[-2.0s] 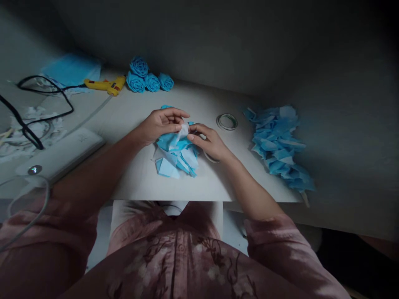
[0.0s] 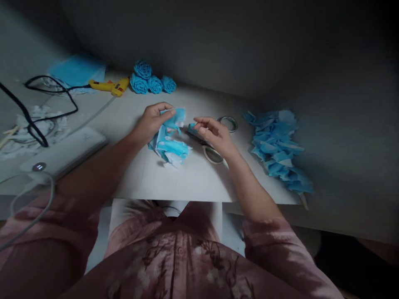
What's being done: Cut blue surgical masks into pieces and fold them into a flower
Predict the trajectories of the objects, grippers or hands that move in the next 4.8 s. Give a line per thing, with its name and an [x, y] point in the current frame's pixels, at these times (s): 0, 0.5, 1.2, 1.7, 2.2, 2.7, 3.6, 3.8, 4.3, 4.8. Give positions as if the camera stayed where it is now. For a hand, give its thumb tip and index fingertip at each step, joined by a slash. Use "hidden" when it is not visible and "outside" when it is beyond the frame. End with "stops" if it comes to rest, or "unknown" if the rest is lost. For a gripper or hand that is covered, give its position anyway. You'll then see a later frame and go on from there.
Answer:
flat blue mask piece: [177, 118] [190, 128] [214, 115] [213, 123] stops
rectangular blue mask piece: hidden hidden hidden hidden hidden [176, 136] [192, 125] [194, 125] [215, 113] [219, 119]
left hand: [178, 112]/[174, 115] [188, 126]/[187, 106] [182, 133]/[187, 114] [180, 119]/[184, 110] [172, 97]/[190, 103] [168, 92]/[183, 95] [184, 127]/[186, 115] [183, 125]/[186, 117] [178, 121]/[183, 119] [179, 126]/[185, 127]
right hand: [198, 129]/[192, 121] [192, 129]/[190, 126] [218, 113]/[216, 112] [205, 122]/[203, 111] [176, 135]/[170, 124] [185, 130]/[182, 132] [205, 115]/[204, 112] [206, 114]/[205, 112] [224, 109]/[225, 105] [228, 111]/[226, 112]

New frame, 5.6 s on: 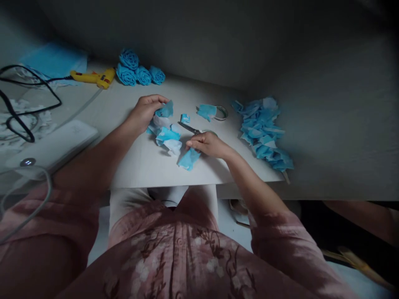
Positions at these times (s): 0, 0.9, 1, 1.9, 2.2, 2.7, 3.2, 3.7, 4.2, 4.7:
blue mask piece with white back: [165, 110] [164, 116] [162, 116] [159, 117] [177, 117] [169, 114] [159, 116] [169, 115] [187, 101] [204, 93]
left hand: [166, 106]/[168, 103] [166, 100]/[169, 95] [165, 96]/[168, 94] [156, 84]/[161, 82] [164, 86]/[171, 93] [177, 117]/[179, 105] [176, 113]/[176, 99] [175, 103]/[175, 95] [173, 97]/[178, 95] [180, 129]/[187, 117]
right hand: [184, 143]/[187, 151] [193, 140]/[186, 129] [187, 133]/[179, 125] [160, 120]/[159, 116] [176, 106]/[172, 102] [192, 93]/[188, 74] [179, 109]/[172, 106] [169, 116]/[171, 119] [187, 96]/[185, 98] [206, 89]/[203, 86]

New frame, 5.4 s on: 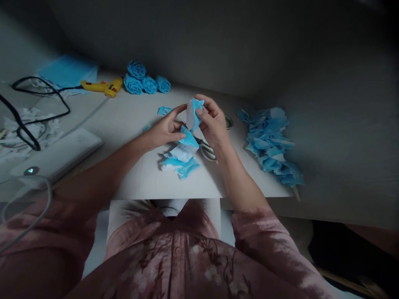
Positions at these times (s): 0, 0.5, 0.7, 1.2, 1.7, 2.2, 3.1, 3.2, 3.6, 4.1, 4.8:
blue mask piece with white back: [195, 114] [196, 112] [185, 121] [183, 124] [182, 119] [182, 115] [183, 123] [183, 123] [184, 126] [183, 123] [184, 127]
left hand: [189, 137]/[190, 106] [178, 108]/[193, 115] [173, 98]/[185, 104] [183, 117]/[179, 120] [181, 121]/[172, 117] [173, 106]/[168, 106] [176, 118]/[173, 121] [175, 119]/[175, 115] [171, 118]/[174, 123] [176, 118]/[180, 109] [176, 120]/[179, 122]
right hand: [196, 106]/[194, 97] [198, 106]/[195, 96] [184, 117]/[182, 103] [181, 121]/[180, 103] [184, 117]/[184, 101] [187, 113]/[186, 116] [183, 119]/[181, 123] [183, 119]/[181, 123] [182, 120]/[180, 124] [184, 118]/[182, 123] [180, 121]/[181, 126]

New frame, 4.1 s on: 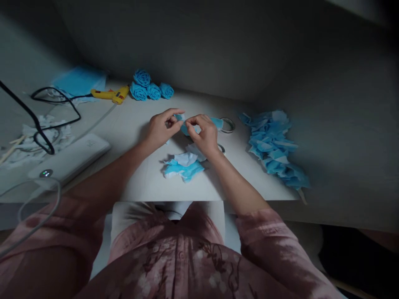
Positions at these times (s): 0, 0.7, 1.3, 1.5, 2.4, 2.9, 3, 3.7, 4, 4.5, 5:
blue mask piece with white back: [186, 127] [187, 131] [185, 133] [184, 132] [174, 117] [186, 133] [187, 132] [191, 127] [188, 130] [189, 130] [192, 128]
left hand: [179, 122]/[183, 114] [179, 125]/[182, 126] [183, 124]/[182, 125] [184, 123]/[182, 124] [169, 109]/[169, 110] [184, 125]/[185, 110] [183, 124]/[183, 106] [186, 123]/[182, 117] [182, 121]/[177, 123] [187, 121]/[180, 123] [189, 127]/[183, 128]
right hand: [187, 122]/[186, 127] [184, 125]/[184, 130] [185, 122]/[186, 128] [188, 122]/[188, 127] [180, 132]/[178, 112] [185, 120]/[186, 103] [185, 122]/[186, 105] [194, 118]/[196, 107] [192, 121]/[192, 109] [188, 124]/[187, 112] [189, 123]/[191, 110]

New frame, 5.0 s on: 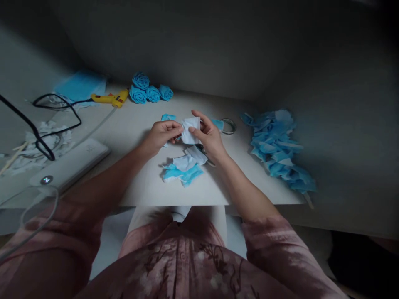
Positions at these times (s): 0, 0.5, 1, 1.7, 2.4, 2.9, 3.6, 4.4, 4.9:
left hand: [187, 130]/[181, 131] [185, 128]/[178, 129] [187, 124]/[182, 132] [182, 120]/[176, 126] [182, 130]/[183, 123] [187, 129]/[180, 129] [184, 126]/[176, 125] [185, 129]/[180, 131] [185, 131]/[181, 134]
right hand: [186, 126]/[190, 112] [198, 117]/[194, 109] [186, 125]/[189, 110] [186, 128]/[188, 111] [190, 126]/[189, 115] [191, 125]/[187, 112] [192, 122]/[190, 125] [191, 125]/[190, 131] [188, 126]/[188, 133]

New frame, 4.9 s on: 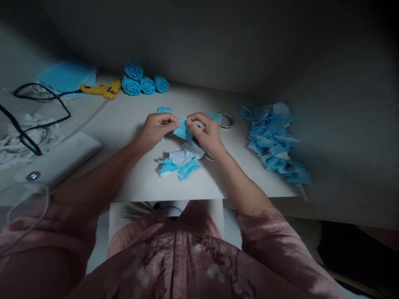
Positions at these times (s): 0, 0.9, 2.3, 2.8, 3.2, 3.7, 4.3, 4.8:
blue mask piece with white back: [184, 129] [190, 126] [175, 123] [175, 124] [173, 123] [174, 122] stops
left hand: [182, 124]/[177, 128] [181, 122]/[176, 124] [175, 116]/[173, 118] [175, 115]/[170, 121] [172, 113]/[168, 118] [174, 111]/[170, 116] stops
right hand: [184, 119]/[185, 127] [192, 113]/[185, 113] [189, 115]/[189, 122] [187, 116]/[189, 122] [183, 122]/[186, 124] [191, 113]/[188, 112] [186, 119]/[184, 116] [188, 115]/[190, 121]

